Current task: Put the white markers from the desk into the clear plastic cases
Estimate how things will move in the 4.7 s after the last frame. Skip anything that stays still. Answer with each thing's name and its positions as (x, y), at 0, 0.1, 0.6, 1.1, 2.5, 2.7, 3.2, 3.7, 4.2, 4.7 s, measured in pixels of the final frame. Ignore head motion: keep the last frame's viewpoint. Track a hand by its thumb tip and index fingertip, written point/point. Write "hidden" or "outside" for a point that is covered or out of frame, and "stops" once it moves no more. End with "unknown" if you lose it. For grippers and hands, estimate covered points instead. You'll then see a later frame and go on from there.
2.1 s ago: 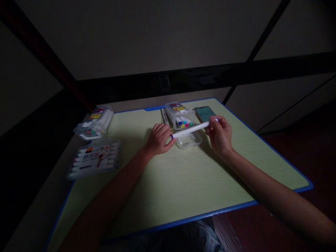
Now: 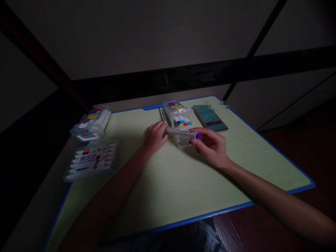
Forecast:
white marker with purple ends: (182, 133) (182, 133) (180, 136) (183, 136) (200, 132) (200, 131) (199, 130) (198, 128) (193, 124) (190, 122)
right hand: (190, 143)/(189, 132) (190, 143)/(188, 132) (187, 149)/(182, 136) (189, 148)/(187, 138) (202, 144)/(208, 136) (201, 142)/(206, 134) (202, 140)/(205, 132) (200, 138)/(202, 132) (196, 134)/(195, 128) (194, 132)/(192, 126)

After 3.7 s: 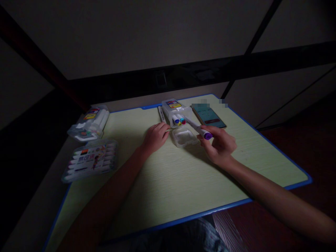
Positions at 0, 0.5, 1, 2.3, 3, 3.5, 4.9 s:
white marker with purple ends: (196, 126) (191, 122) (188, 121) (186, 119) (185, 118) (182, 115) (182, 115)
right hand: (199, 137)/(200, 130) (195, 132)/(193, 126) (192, 131)/(190, 125) (191, 130)/(188, 121) (193, 129)/(195, 126) (194, 129)/(193, 123) (182, 152)/(182, 153)

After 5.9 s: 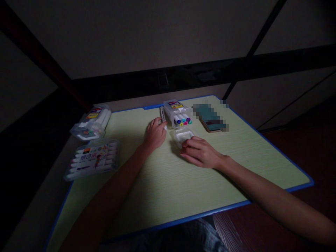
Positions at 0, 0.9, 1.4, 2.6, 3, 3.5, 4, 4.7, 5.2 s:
white marker with teal ends: (163, 117) (161, 118) (160, 118) (180, 107) (189, 116) (198, 124) (196, 126) (191, 129) (189, 130)
left hand: (162, 129)/(168, 123) (162, 129)/(159, 131) (159, 127)/(158, 131) (168, 128)/(164, 131) (172, 132)/(168, 133) (176, 136)/(170, 135) (175, 133)/(171, 133) (175, 133)/(173, 129) (174, 133)/(173, 129)
right hand: (182, 155)/(182, 155) (182, 156)/(181, 156) (182, 156)/(182, 157) (187, 144)/(185, 147) (197, 129)/(198, 120) (209, 123)/(204, 117) (207, 123)/(206, 122) (194, 131)/(197, 129) (194, 133)/(195, 128)

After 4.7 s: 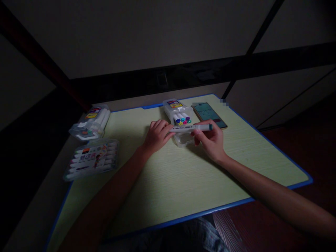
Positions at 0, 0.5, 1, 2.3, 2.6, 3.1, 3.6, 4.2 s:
white marker with teal ends: (190, 128) (189, 129) (190, 129) (187, 131) (186, 132) (188, 132) (203, 133) (198, 124)
right hand: (194, 130)/(196, 129) (193, 133)/(194, 127) (194, 131)/(195, 128) (193, 139)/(193, 127) (191, 141)/(189, 131) (193, 139)/(193, 132) (209, 142)/(216, 131) (204, 133)/(205, 127)

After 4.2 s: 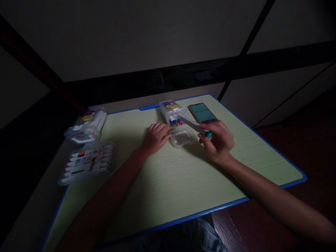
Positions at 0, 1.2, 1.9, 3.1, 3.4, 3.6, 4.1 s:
white marker with teal ends: (192, 125) (186, 123) (183, 122) (181, 119) (182, 118) (180, 117) (175, 115)
left hand: (172, 135)/(172, 130) (170, 136)/(174, 135) (170, 139)/(175, 139) stops
right hand: (199, 134)/(200, 128) (195, 133)/(193, 127) (195, 132)/(190, 125) (190, 128)/(186, 122) (189, 128)/(190, 123) (189, 127)/(193, 126) (191, 126)/(189, 125)

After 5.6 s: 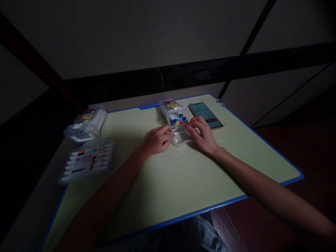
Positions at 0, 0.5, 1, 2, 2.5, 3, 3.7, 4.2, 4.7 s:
left hand: (171, 138)/(174, 138) (170, 139)/(174, 138) (168, 139)/(173, 138) (172, 141)/(172, 137) (173, 141)/(173, 134) (174, 141)/(172, 131) (174, 140)/(171, 132) (174, 139)/(171, 130) (174, 137)/(169, 126)
right hand: (188, 127)/(185, 129) (181, 137)/(189, 141) (181, 147)/(187, 143) (188, 137)/(189, 132) (187, 136)/(190, 128) (186, 136)/(188, 128) (185, 140)/(187, 130) (184, 139)/(187, 124) (184, 137)/(188, 121)

